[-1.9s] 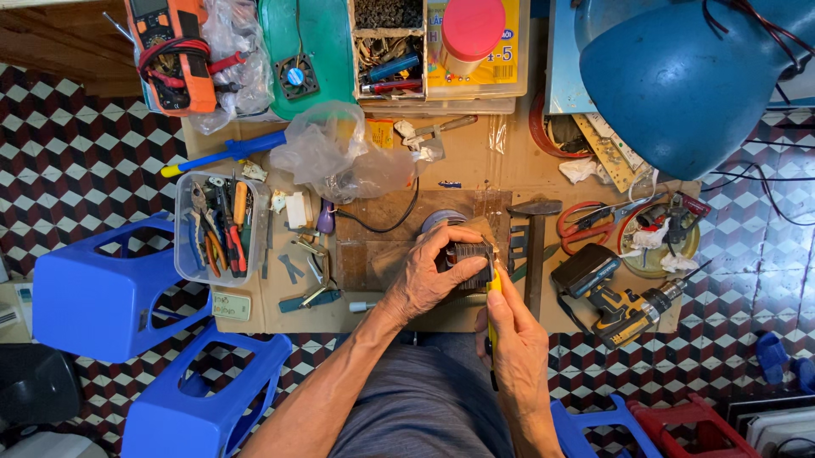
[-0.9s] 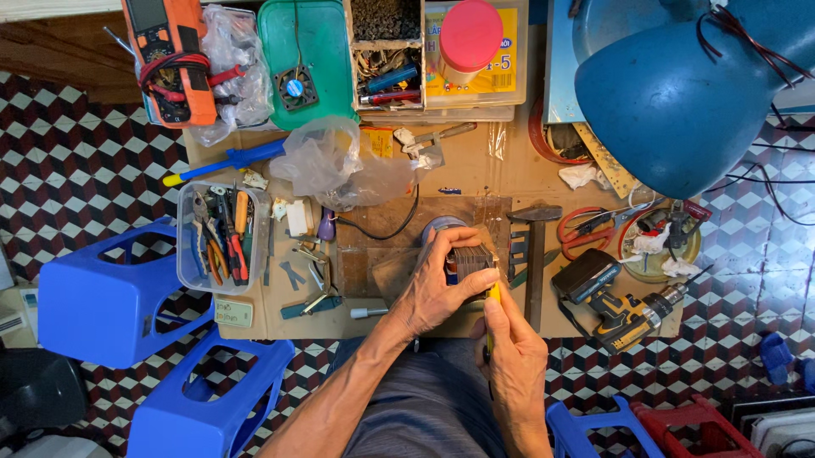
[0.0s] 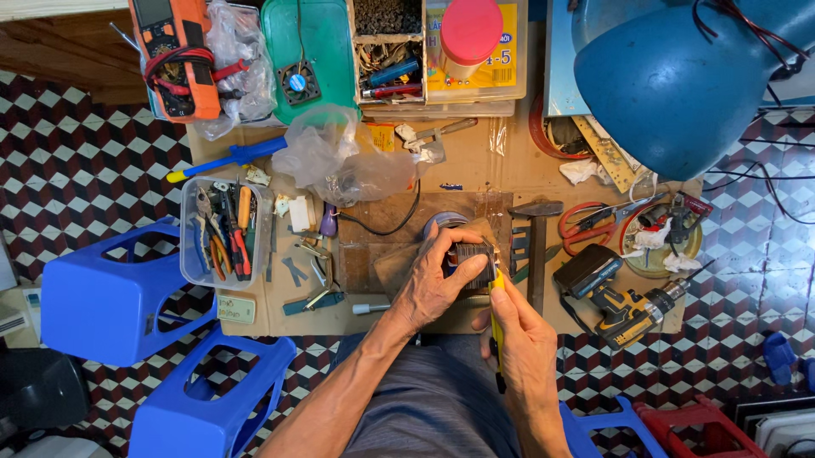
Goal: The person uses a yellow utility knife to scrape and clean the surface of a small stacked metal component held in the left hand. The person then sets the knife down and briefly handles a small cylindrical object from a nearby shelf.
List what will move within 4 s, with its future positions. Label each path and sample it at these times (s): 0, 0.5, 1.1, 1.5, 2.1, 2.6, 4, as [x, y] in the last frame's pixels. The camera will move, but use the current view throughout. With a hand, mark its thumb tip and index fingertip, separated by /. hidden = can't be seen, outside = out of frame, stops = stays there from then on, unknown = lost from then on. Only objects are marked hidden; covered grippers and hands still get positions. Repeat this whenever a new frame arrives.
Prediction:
right hand: [499, 292]/[491, 273] [502, 291]/[491, 270] [504, 291]/[483, 274] [506, 287]/[481, 284] [502, 289]/[478, 312] [503, 294]/[480, 286] [491, 288]/[484, 265]

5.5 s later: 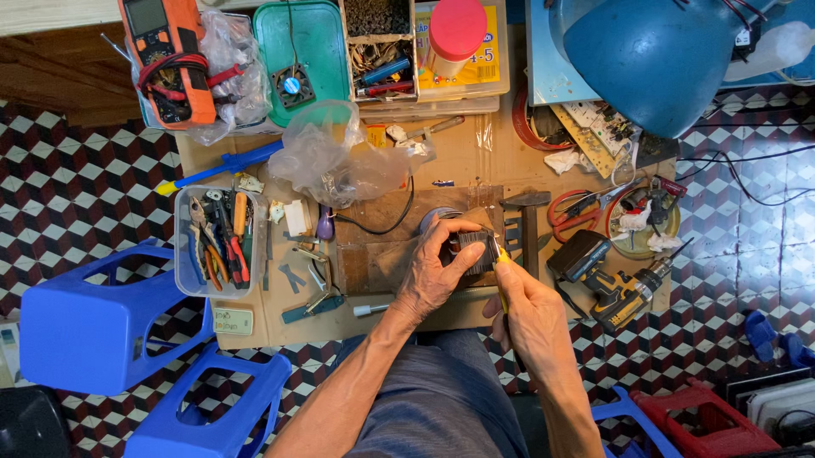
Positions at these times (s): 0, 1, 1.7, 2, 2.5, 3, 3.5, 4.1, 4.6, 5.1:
left hand: [482, 246]/[476, 229] [483, 241]/[480, 227] [483, 230]/[478, 226] [481, 228]/[476, 224] [479, 228]/[475, 224] [480, 227]/[475, 225] [481, 226]/[476, 224] [485, 241]/[477, 228] stops
right hand: [506, 265]/[489, 258] [506, 281]/[504, 259] [507, 284]/[504, 262] [507, 283]/[504, 262] [509, 289]/[511, 265] [508, 289]/[510, 265] [504, 286]/[507, 258] [500, 279]/[499, 253] stops

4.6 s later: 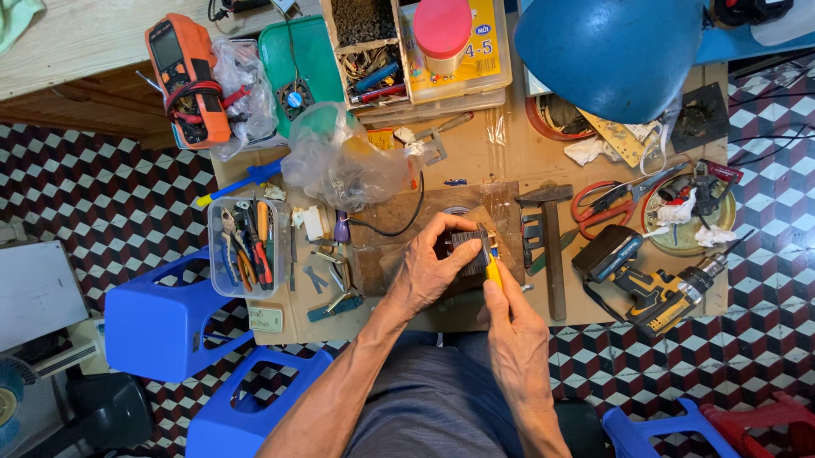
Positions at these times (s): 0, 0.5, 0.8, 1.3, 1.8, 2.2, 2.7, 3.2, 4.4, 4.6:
yellow utility knife: [495, 286] [498, 287] [500, 288] [498, 286] [498, 285] [499, 286] [504, 309] [502, 296] [506, 311] [505, 311]
small stacked metal transformer core: [465, 252] [467, 252] [468, 253] [467, 252] [468, 251] [468, 249] [472, 271] stops
left hand: [476, 245]/[468, 230] [475, 240]/[472, 228] [474, 240]/[471, 229] [473, 239]/[472, 227] [473, 238]/[473, 227] [479, 266]/[478, 218] [481, 298]/[478, 233] [473, 302]/[477, 234] [472, 291]/[474, 247] [474, 290]/[470, 240]
right hand: [490, 284]/[495, 258] [496, 282]/[496, 259] [498, 284]/[494, 260] [494, 279]/[491, 254] [494, 275]/[492, 252] [495, 274]/[492, 255] [501, 307]/[499, 279] [497, 292]/[494, 266] [504, 317]/[500, 284] [503, 316]/[502, 284]

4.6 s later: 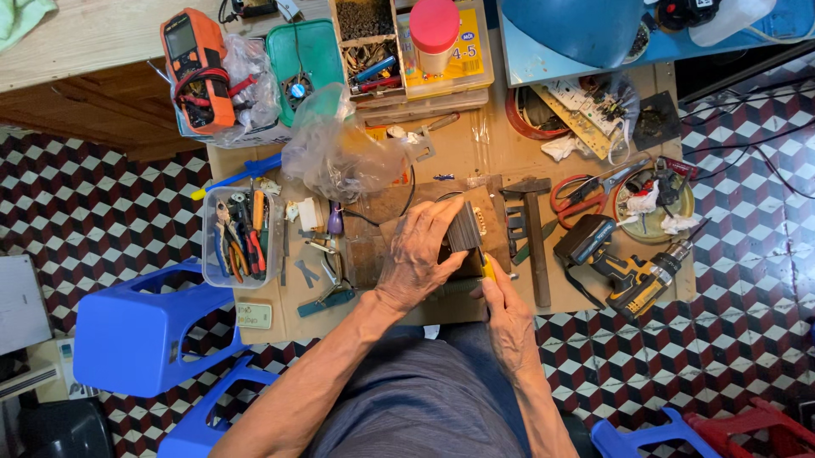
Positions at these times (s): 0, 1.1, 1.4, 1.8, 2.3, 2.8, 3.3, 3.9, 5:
right hand: [489, 282]/[487, 258] [491, 296]/[499, 265] [488, 294]/[497, 265] [492, 292]/[493, 260] [493, 288]/[493, 268] [492, 294]/[493, 267] [493, 295]/[494, 270] [493, 293]/[501, 266] [485, 267]/[482, 242]

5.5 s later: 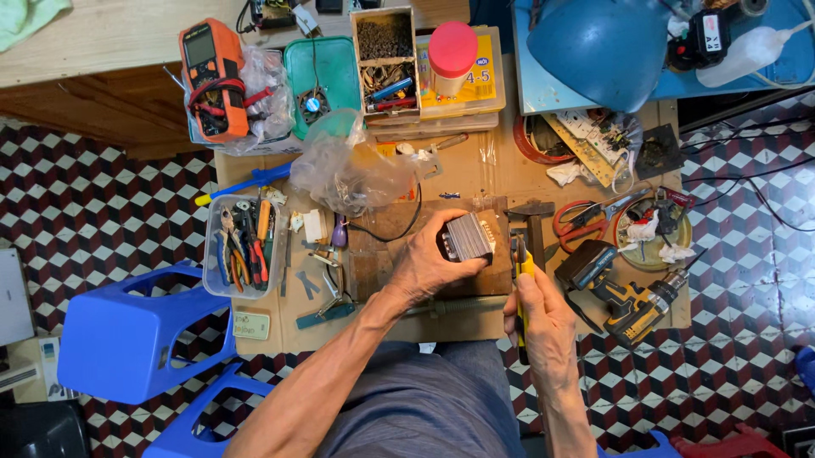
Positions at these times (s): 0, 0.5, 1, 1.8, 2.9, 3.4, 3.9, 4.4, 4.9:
yellow utility knife: [522, 299] [530, 278] [520, 253] [484, 258] [487, 336] stops
small stacked metal transformer core: [465, 238] [472, 239] [473, 236] [452, 249] [476, 252] stops
left hand: [480, 264]/[462, 217] [476, 235]/[468, 217] [479, 263]/[449, 226] [458, 273]/[471, 223] stops
right hand: [524, 277]/[506, 278] [536, 246]/[514, 245] [483, 247]/[499, 232] [477, 275]/[479, 231] [487, 294]/[483, 278] [485, 293]/[481, 277] [485, 291]/[481, 277] [484, 291]/[478, 278] [475, 293]/[478, 280]

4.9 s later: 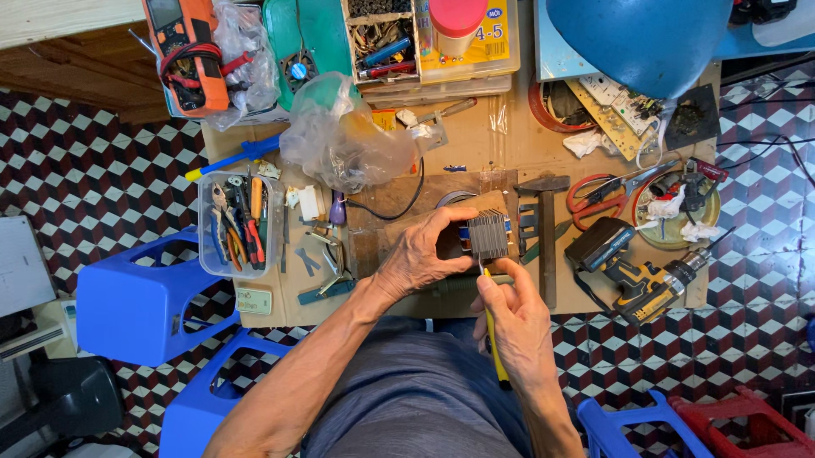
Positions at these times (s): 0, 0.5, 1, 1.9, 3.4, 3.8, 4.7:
left hand: [469, 260]/[471, 210] [473, 247]/[472, 216] [473, 244]/[474, 214] [470, 243]/[470, 212] stops

